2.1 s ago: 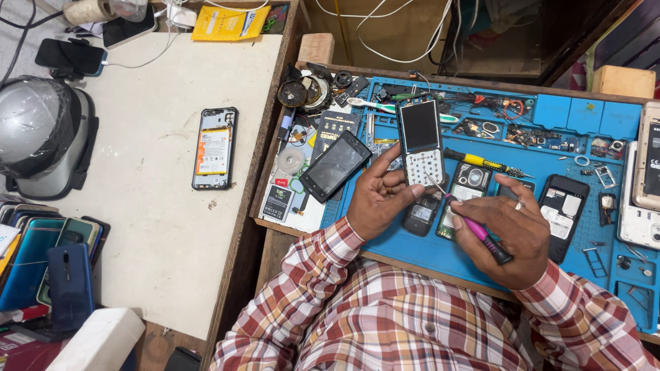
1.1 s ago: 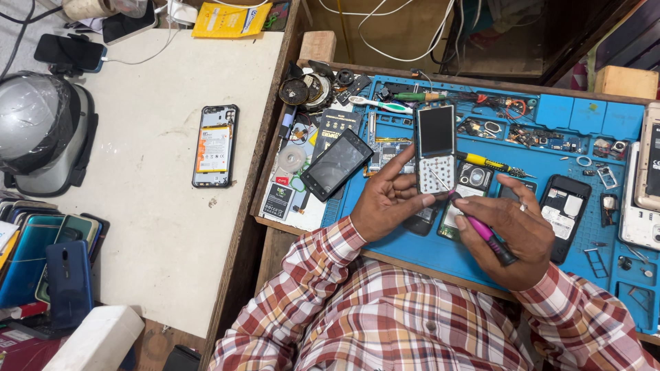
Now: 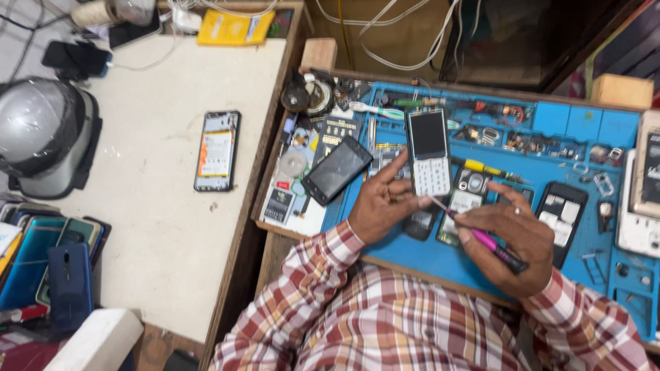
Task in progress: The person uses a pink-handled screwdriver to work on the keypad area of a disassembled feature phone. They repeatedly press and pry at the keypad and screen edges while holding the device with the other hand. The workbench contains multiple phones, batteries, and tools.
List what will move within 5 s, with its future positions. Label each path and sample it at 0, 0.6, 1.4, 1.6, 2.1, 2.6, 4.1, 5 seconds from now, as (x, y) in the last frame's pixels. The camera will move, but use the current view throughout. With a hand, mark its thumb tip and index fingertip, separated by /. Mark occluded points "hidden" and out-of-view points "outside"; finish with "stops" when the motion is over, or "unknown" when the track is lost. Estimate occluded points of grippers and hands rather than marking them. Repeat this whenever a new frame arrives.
disassembled feature phone with white keypad: (429, 154) (437, 160) (461, 197) (465, 194) (493, 175) (494, 171) (462, 194) (407, 189)
pink-handled screwdriver: (480, 236) (495, 202) (480, 218) (488, 217) (513, 201) (510, 199) (490, 208) (480, 218)
left hand: (420, 202)/(405, 151) (412, 192)/(423, 168) (432, 213)/(439, 196) (414, 229)/(421, 204) (368, 285)/(389, 277) (380, 273)/(384, 262) (383, 277)/(389, 263) (404, 178)/(405, 163)
right hand: (464, 231)/(461, 224) (477, 207)/(468, 192) (454, 219)/(451, 209) (460, 215)/(456, 200) (489, 193)/(478, 177) (486, 196)/(477, 176) (468, 217)/(458, 191) (462, 213)/(455, 187)

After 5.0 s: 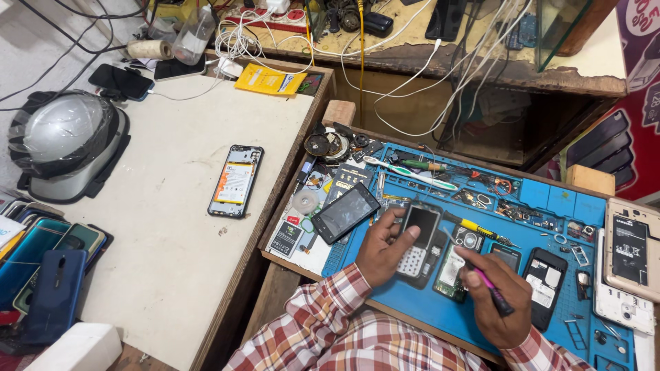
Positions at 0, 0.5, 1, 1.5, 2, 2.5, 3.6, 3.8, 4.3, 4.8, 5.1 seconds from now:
disassembled feature phone with white keypad: (417, 241) (428, 251) stops
left hand: (415, 230)/(416, 217) (428, 244)/(426, 219) stops
right hand: (466, 270)/(460, 245) (472, 278)/(472, 252) (464, 278)/(467, 254) stops

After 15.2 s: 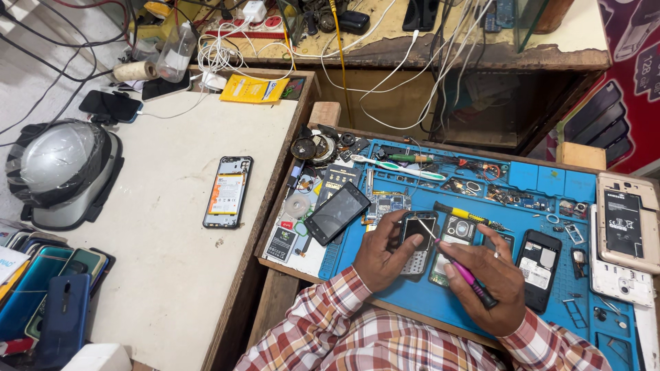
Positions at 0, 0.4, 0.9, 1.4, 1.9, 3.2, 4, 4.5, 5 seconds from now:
disassembled feature phone with white keypad: (417, 243) (416, 243) (416, 243) (417, 244) (415, 243) (421, 241) (401, 213) stops
pink-handled screwdriver: (461, 269) (462, 269) (462, 269) (461, 269) (466, 267) (464, 269) (448, 269) (452, 264) (443, 273)
left hand: (418, 239)/(412, 214) (418, 239)/(412, 213) (418, 239)/(412, 214) (418, 239)/(412, 213) (417, 238)/(409, 212) (425, 253)/(413, 208) (396, 217)/(391, 190) (399, 222)/(399, 196) (402, 223)/(400, 195)
right hand: (449, 270)/(445, 246) (450, 270)/(446, 247) (450, 270)/(445, 246) (448, 270)/(446, 245) (451, 267)/(448, 245) (450, 268)/(448, 245) (436, 273)/(429, 250) (440, 267)/(433, 244) (429, 277)/(422, 253)

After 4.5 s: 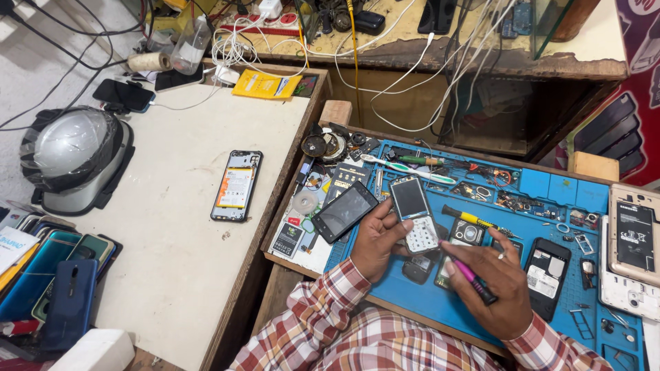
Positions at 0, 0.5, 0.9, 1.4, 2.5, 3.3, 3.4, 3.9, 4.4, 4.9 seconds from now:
pink-handled screwdriver: (462, 268) (453, 276) (459, 270) (459, 272) (464, 271) (467, 267) (468, 270) (466, 275) (468, 277) (470, 279)
right hand: (450, 270)/(444, 247) (438, 279)/(432, 255) (447, 272)/(440, 248) (446, 276)/(441, 255) (451, 272)/(447, 251) (456, 266)/(452, 246) (455, 268)/(450, 249) (452, 273)/(449, 255) (452, 275)/(447, 259) (454, 275)/(452, 262)

